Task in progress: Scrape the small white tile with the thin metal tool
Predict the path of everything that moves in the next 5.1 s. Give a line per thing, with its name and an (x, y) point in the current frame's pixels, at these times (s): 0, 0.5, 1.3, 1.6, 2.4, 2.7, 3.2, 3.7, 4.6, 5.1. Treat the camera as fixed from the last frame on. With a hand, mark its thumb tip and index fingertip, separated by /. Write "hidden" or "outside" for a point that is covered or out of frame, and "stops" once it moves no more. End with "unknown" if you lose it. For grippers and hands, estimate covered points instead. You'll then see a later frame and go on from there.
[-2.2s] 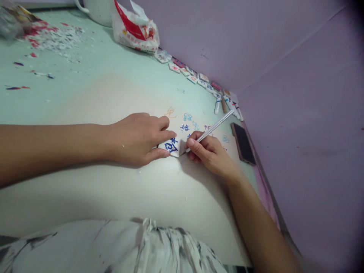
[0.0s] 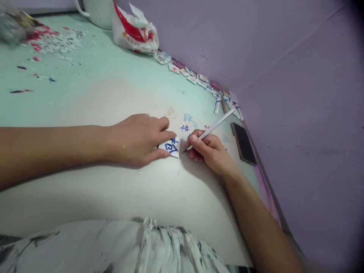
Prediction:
right hand: (187, 134)/(188, 150) (188, 134)/(187, 150) (188, 135)/(188, 151) (190, 134)/(188, 150) (187, 136)/(186, 152) (186, 138)/(189, 154) (185, 137)/(188, 155) (187, 136)/(189, 154) (187, 137)/(187, 154) (187, 138)/(192, 157)

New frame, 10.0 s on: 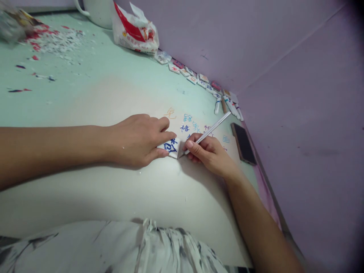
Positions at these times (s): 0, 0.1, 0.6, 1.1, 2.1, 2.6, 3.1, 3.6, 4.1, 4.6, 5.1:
right hand: (183, 141)/(189, 159) (183, 141)/(189, 159) (183, 141)/(190, 159) (183, 141)/(190, 159) (186, 137)/(186, 152) stops

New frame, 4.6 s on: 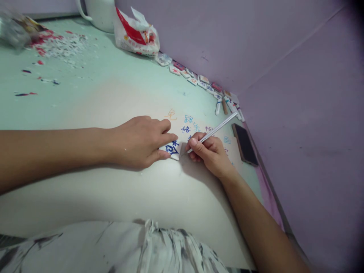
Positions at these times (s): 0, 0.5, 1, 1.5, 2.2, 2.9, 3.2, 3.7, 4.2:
right hand: (188, 137)/(186, 153) (188, 138)/(186, 152) (188, 138)/(187, 152) (187, 138)/(187, 153) (186, 139)/(187, 156) (185, 139)/(190, 158) stops

